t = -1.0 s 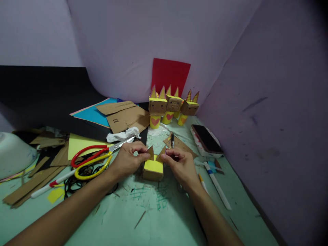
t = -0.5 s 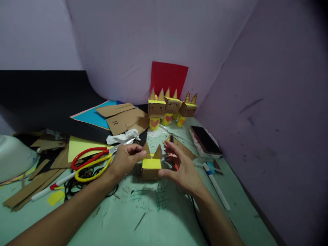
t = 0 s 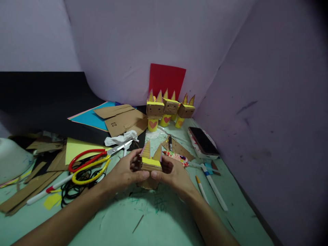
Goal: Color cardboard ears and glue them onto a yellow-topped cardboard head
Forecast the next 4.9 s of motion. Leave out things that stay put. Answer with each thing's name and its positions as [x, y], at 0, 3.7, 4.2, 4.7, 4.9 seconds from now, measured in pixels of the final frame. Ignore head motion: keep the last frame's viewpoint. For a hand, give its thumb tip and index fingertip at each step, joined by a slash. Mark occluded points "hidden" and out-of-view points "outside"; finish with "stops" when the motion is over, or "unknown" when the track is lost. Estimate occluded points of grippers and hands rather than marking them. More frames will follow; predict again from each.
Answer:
white marker with purple and pink tips: hidden [156, 134] [183, 145] [196, 154] [191, 157]
small white marker cap: hidden [169, 124] [203, 143] [218, 156] [210, 158]
right hand: [150, 175]/[147, 159] [157, 134]/[158, 135] [188, 139]/[191, 147] [189, 150]/[184, 151] [183, 154]/[178, 156]

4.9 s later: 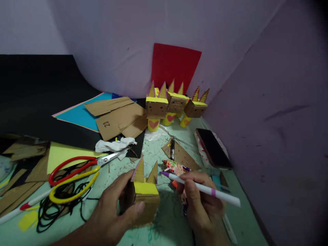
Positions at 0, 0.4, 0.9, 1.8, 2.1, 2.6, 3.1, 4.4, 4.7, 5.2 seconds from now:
yellow-topped cardboard head with pointed ears: [146, 200] [146, 201] [146, 202] [146, 202] [146, 202] [146, 202] [146, 203] [122, 218] [126, 193] [126, 182]
white marker with purple and pink tips: [199, 187] [192, 185] [190, 187] [192, 186] [190, 187] [188, 187] [184, 192] [194, 192] [200, 224] [215, 221]
small white marker cap: [228, 198] [218, 200] [215, 202] [216, 199] [214, 199] [213, 196] [207, 197] [222, 192] [230, 236] outside
left hand: [141, 198]/[139, 171] [142, 203]/[141, 175] [142, 202]/[142, 176] [142, 202]/[143, 176] [141, 203]/[143, 177] [143, 203]/[142, 177] [141, 203]/[142, 178] [135, 202]/[144, 191] [128, 203]/[134, 163] [134, 192]/[125, 156]
right hand: [187, 181]/[180, 181] [180, 180]/[174, 178] [177, 182]/[173, 178] [178, 181]/[173, 179] [176, 182]/[171, 182] [176, 182]/[170, 184] [171, 186]/[166, 190] [190, 185]/[180, 190] [189, 213]/[178, 223] [204, 208]/[197, 193]

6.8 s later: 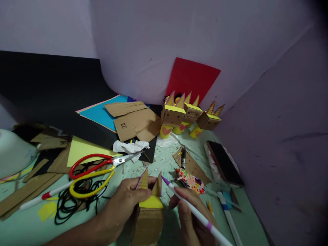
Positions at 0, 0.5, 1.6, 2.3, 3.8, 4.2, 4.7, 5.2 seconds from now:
yellow-topped cardboard head with pointed ears: [149, 216] [149, 216] [148, 216] [142, 226] [152, 218] [147, 226] [144, 225] [143, 224]
white marker with purple and pink tips: [195, 212] [191, 210] [195, 193] [198, 189] [183, 195] [176, 198] [229, 200] [200, 222]
small white marker cap: [222, 238] [215, 237] [223, 200] [211, 171] [191, 178] [182, 179] [257, 197] outside
left hand: [157, 191]/[167, 183] [158, 192]/[165, 182] [158, 188]/[163, 178] [154, 187]/[159, 187] [148, 175]/[157, 173] [159, 204]/[167, 191] [153, 193]/[159, 188] [149, 193]/[157, 186]
right hand: [179, 202]/[174, 192] [176, 201]/[172, 191] [191, 187]/[176, 187] [202, 178]/[191, 195] [159, 222]/[165, 194] [156, 235]/[157, 197] [237, 198]/[209, 198] [185, 210]/[178, 198]

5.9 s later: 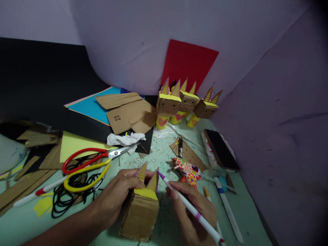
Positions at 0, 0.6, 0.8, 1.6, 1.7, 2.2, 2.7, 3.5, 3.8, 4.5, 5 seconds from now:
white marker with purple and pink tips: [189, 206] [187, 200] [188, 203] [186, 204] [188, 203] [187, 201] [188, 200] [191, 195] [195, 196] [199, 192] [199, 195]
small white marker cap: [210, 230] [208, 223] [211, 225] [210, 221] [212, 224] [213, 215] [214, 211] [217, 210] [222, 213] [224, 211] [228, 211]
left hand: [145, 183]/[153, 175] [147, 184]/[155, 175] [146, 182]/[154, 174] [147, 184]/[155, 176] [148, 185]/[156, 177] [147, 185]/[156, 177] [148, 185]/[156, 176] [149, 185]/[158, 177] [148, 187]/[159, 178] stops
right hand: [174, 195]/[169, 187] [175, 190]/[169, 182] [173, 190]/[169, 185] [171, 193]/[165, 190] [172, 191]/[167, 188] [173, 189]/[166, 196] [173, 188]/[166, 198] [178, 183]/[170, 190] [180, 184]/[172, 190] [184, 181]/[176, 181] [186, 182]/[176, 188]

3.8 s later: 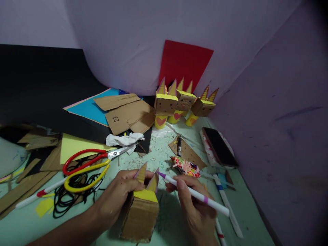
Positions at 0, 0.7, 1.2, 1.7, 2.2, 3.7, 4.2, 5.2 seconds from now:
yellow-topped cardboard head with pointed ears: [140, 213] [140, 213] [140, 212] [140, 212] [133, 213] [126, 227] stops
white marker with purple and pink tips: [193, 192] [197, 188] [196, 191] [190, 181] [173, 170] [121, 149] [142, 170] [143, 178]
small white marker cap: [218, 207] [221, 205] [224, 205] [215, 195] [193, 179] [162, 179] [167, 174] [159, 182]
left hand: [147, 185]/[158, 177] [148, 186]/[158, 178] [147, 186]/[159, 177] [149, 179]/[157, 177] [145, 168]/[152, 176] [124, 141]/[122, 143] [129, 168]/[147, 167] [135, 175]/[146, 179]
right hand: [178, 181]/[170, 187] [182, 178]/[174, 179] [183, 178]/[174, 185] [180, 175]/[177, 173] [176, 166]/[169, 164] [159, 178]/[152, 181] [168, 175]/[162, 170] [160, 183]/[152, 182]

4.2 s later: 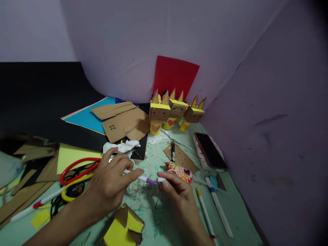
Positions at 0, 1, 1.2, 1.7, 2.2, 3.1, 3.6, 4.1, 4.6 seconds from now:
yellow-topped cardboard head with pointed ears: [123, 230] [123, 230] [123, 230] [123, 230] [142, 207] [140, 206] [137, 202] [139, 205] [140, 207]
white marker with purple and pink tips: [137, 177] [138, 184] [138, 183] [172, 176] [196, 177] [170, 182] [204, 193] [191, 193] [186, 193]
small white marker cap: [161, 180] [154, 187] [153, 185] [182, 192] [220, 188] [171, 202] [226, 214] [215, 205] [207, 209]
left hand: [125, 175]/[142, 173] [131, 182]/[141, 185] [132, 180]/[141, 185] outside/[127, 190] [140, 208]/[151, 188] [144, 195]/[154, 175] [145, 194]/[147, 173] [148, 198]/[149, 182] [149, 201]/[151, 187]
right hand: [162, 180]/[157, 176] [155, 188]/[147, 188] [154, 187]/[147, 188] [164, 185]/[165, 179] [204, 176]/[197, 176] [152, 203]/[166, 170] [206, 182]/[193, 184] [169, 185]/[170, 181] [172, 184]/[166, 178]

